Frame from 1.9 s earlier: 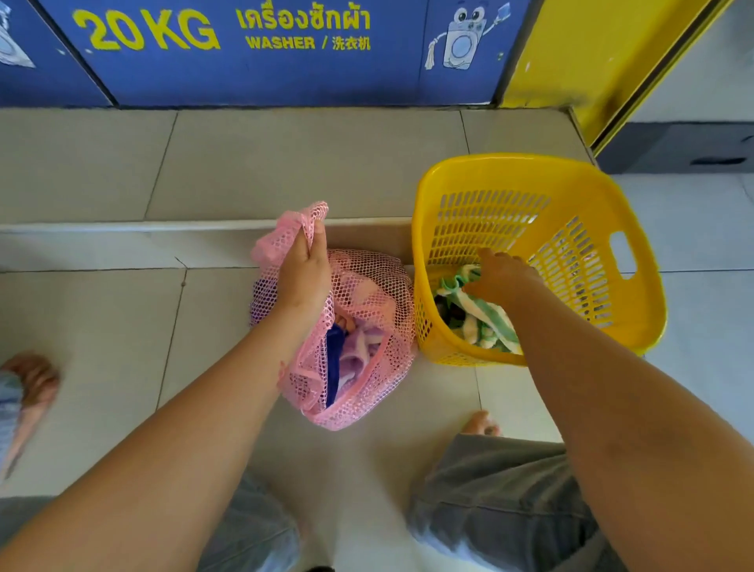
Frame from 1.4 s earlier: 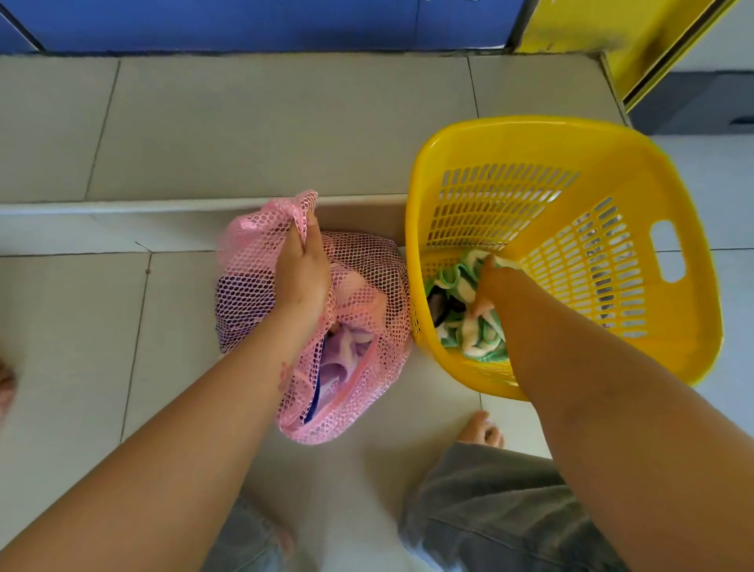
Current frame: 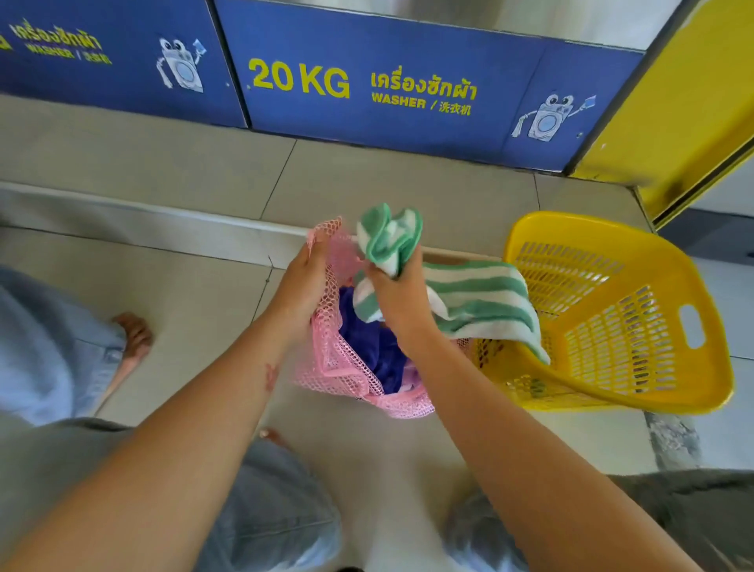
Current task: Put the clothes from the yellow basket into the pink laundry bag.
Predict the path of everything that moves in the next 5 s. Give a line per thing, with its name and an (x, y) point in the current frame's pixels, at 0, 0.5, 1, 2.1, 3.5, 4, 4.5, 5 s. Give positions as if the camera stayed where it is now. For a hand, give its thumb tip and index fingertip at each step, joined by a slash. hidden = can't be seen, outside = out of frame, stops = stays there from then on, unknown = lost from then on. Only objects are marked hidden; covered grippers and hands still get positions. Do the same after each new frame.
pink mesh laundry bag: (368, 333) (378, 337) (383, 338) (375, 323) (417, 318) (416, 322) (400, 336) (378, 333)
green and white striped towel: (442, 283) (424, 331) (441, 322) (377, 311) (358, 386) stops
green and black socks: (521, 329) (521, 329) (521, 329) (521, 329) (510, 328) (520, 315) (573, 239) (354, 307)
left hand: (333, 227)/(347, 231) (333, 232)/(335, 233) (339, 236)/(340, 234) (334, 231)/(337, 230) (422, 247)/(409, 250) (412, 237)/(401, 240) (364, 241)/(367, 244) (343, 241)/(350, 237)
right hand: (369, 266)/(387, 244) (476, 267)/(509, 233) (490, 276)/(527, 266) (354, 348)/(354, 315) (492, 340)/(513, 304) (522, 315)/(513, 304) (557, 220)/(561, 193) (345, 349)/(345, 313)

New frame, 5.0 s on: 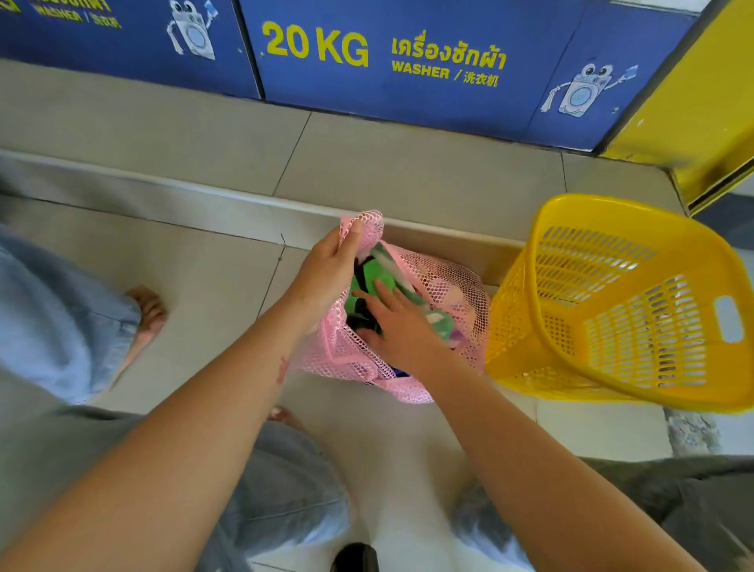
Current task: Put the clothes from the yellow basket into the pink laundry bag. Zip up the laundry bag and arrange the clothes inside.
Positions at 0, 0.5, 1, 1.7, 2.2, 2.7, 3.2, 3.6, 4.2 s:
pink mesh laundry bag: (395, 316) (390, 314) (383, 326) (389, 339) (393, 335) (388, 337) (379, 318) (380, 330) (384, 315)
green and black socks: (372, 289) (356, 287) (360, 323) stops
left hand: (361, 218)/(367, 215) (360, 229)/(368, 222) (361, 252)/(375, 243) (380, 244)/(381, 249) (381, 224)/(382, 233) (405, 216)/(394, 238) (344, 192)/(332, 196) (397, 253)/(370, 273) (358, 209)/(344, 215)
right hand: (358, 331)/(359, 294) (365, 291)/(376, 290) (383, 242)/(376, 241) (412, 238)/(408, 233) (421, 243)/(414, 238) (418, 235)/(414, 236) (416, 281)/(410, 277) (412, 271)/(410, 274) (406, 314)/(398, 310)

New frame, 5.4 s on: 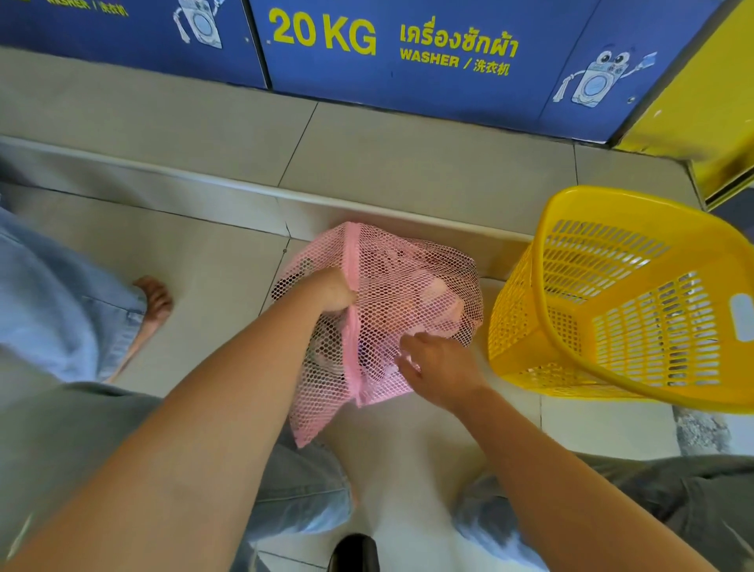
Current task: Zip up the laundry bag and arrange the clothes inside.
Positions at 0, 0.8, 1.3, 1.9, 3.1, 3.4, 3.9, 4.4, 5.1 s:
pink mesh laundry bag: (379, 321) (372, 325) (393, 299) (382, 309) (390, 304) (396, 220) (458, 3) (442, 121) (444, 114)
left hand: (354, 295)/(346, 303) (383, 275)/(386, 271) (313, 224)/(317, 218) (325, 232)/(301, 254) (349, 256)/(344, 264) (344, 184)/(335, 189) outside (396, 71)/(365, 69) (431, 63)/(423, 38)
right hand: (397, 354)/(401, 348) (391, 270)/(383, 247) (465, 205)/(459, 199) (429, 248)/(465, 243) (434, 281)/(434, 268) (468, 221)/(473, 209) outside (497, 86)/(540, 75) (474, 84)/(482, 60)

